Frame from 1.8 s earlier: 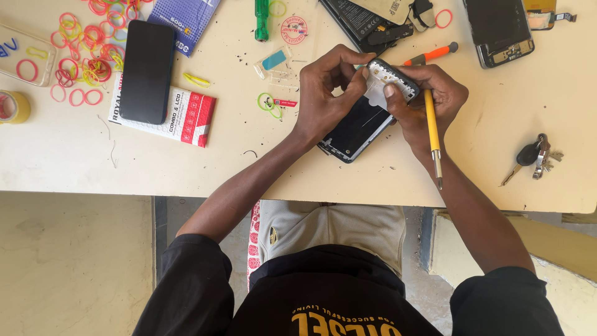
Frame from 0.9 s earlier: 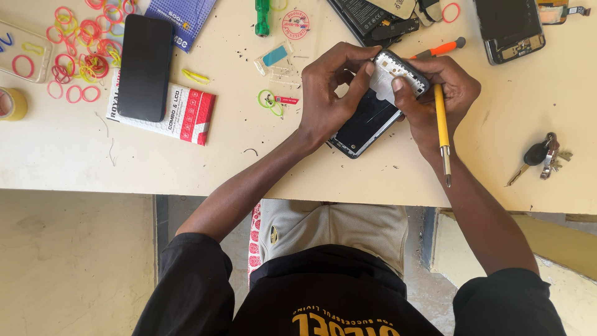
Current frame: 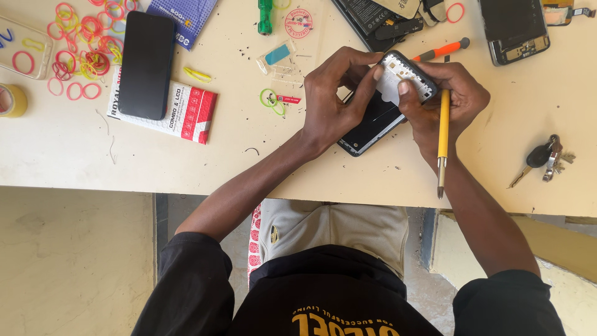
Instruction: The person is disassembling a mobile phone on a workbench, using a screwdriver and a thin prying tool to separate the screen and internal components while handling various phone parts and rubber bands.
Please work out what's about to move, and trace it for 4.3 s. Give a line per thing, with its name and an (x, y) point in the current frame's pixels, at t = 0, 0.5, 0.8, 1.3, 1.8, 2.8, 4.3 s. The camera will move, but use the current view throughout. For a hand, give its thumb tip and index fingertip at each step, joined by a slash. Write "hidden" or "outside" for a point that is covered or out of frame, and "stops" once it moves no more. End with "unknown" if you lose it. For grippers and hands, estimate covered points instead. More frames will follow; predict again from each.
opened black phone frame: (384, 103) (388, 102) (400, 96) (409, 93) (395, 105) (386, 107) (376, 114)
yellow-handled screwdriver: (444, 140) (450, 133) (466, 120) (473, 109) (455, 125) (436, 129) (428, 141)
left hand: (378, 71)/(377, 60) (377, 67)/(376, 62) (371, 64)/(367, 66) (367, 55)/(369, 39) (388, 70)/(382, 51) (378, 61)/(369, 53) (369, 68)/(367, 64)
right hand: (402, 83)/(416, 71) (405, 77)/(417, 68) (427, 65)/(433, 53) (432, 59)/(437, 46) (415, 71)/(419, 59) (401, 73)/(408, 60) (390, 85)/(399, 71)

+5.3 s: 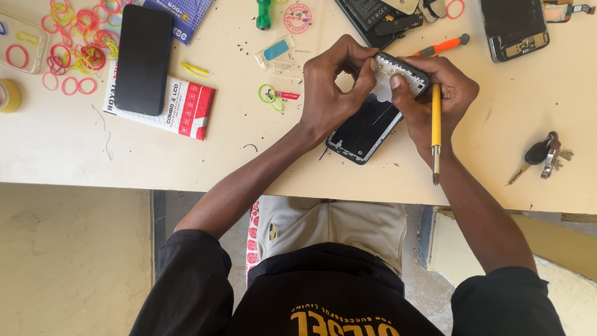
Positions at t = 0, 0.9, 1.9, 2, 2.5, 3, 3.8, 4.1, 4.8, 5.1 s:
left hand: (371, 63)/(371, 59) (378, 60)/(381, 59) (381, 61)/(367, 66) (381, 61)/(368, 65) (379, 63)/(381, 51) (371, 62)/(368, 60) (370, 59)/(370, 49) (373, 63)/(370, 56) (379, 65)/(377, 54) (378, 70)/(373, 63)

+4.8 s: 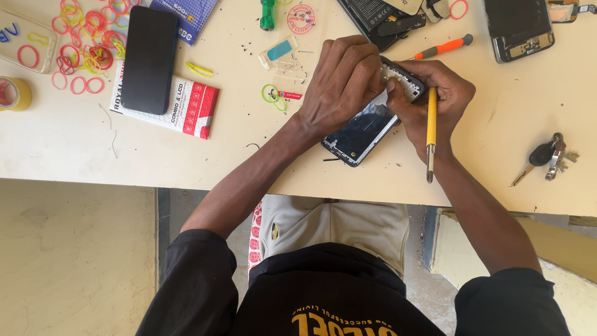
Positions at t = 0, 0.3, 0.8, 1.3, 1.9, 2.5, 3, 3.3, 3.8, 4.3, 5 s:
opened black phone frame: (373, 112) (375, 111) (373, 110) (373, 108) (378, 107) (385, 106) (381, 108) (380, 114) stops
yellow-handled screwdriver: (431, 133) (432, 131) (435, 125) (434, 123) (439, 116) (475, 106) (449, 120) (443, 122) stops
left hand: (380, 66)/(377, 56) (378, 71)/(374, 64) (373, 63)/(367, 64) (371, 62)/(364, 62) (369, 67)/(364, 64) (339, 27)/(336, 19) (381, 61)/(382, 46) (381, 62)/(382, 52) (368, 69)/(380, 45) (368, 65)/(373, 50) (370, 62)/(373, 52)
right hand: (389, 83)/(396, 70) (391, 82)/(399, 67) (389, 80)/(395, 64) (389, 79)/(396, 65) (395, 77)/(400, 61) (410, 70)/(416, 55) (396, 76)/(402, 62) (393, 79)/(399, 62) stops

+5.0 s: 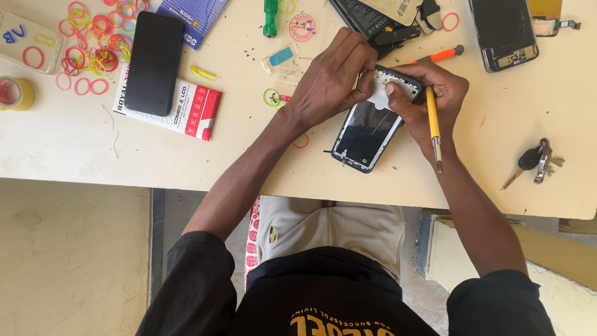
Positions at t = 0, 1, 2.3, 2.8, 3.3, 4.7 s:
opened black phone frame: (376, 119) (378, 117) (391, 82) (386, 92) (389, 87) (381, 90)
yellow-handled screwdriver: (434, 127) (445, 116) (439, 115) (434, 125) (439, 120) (420, 124)
left hand: (367, 69)/(371, 59) (368, 67)/(377, 55) (349, 47)/(354, 44) (360, 45)/(343, 60) (351, 48)/(352, 49) (356, 42)/(338, 56)
right hand: (387, 86)/(394, 72) (390, 80)/(393, 66) (407, 67)/(410, 43) (398, 73)/(402, 50) (402, 68)/(407, 45) (391, 72)/(395, 49)

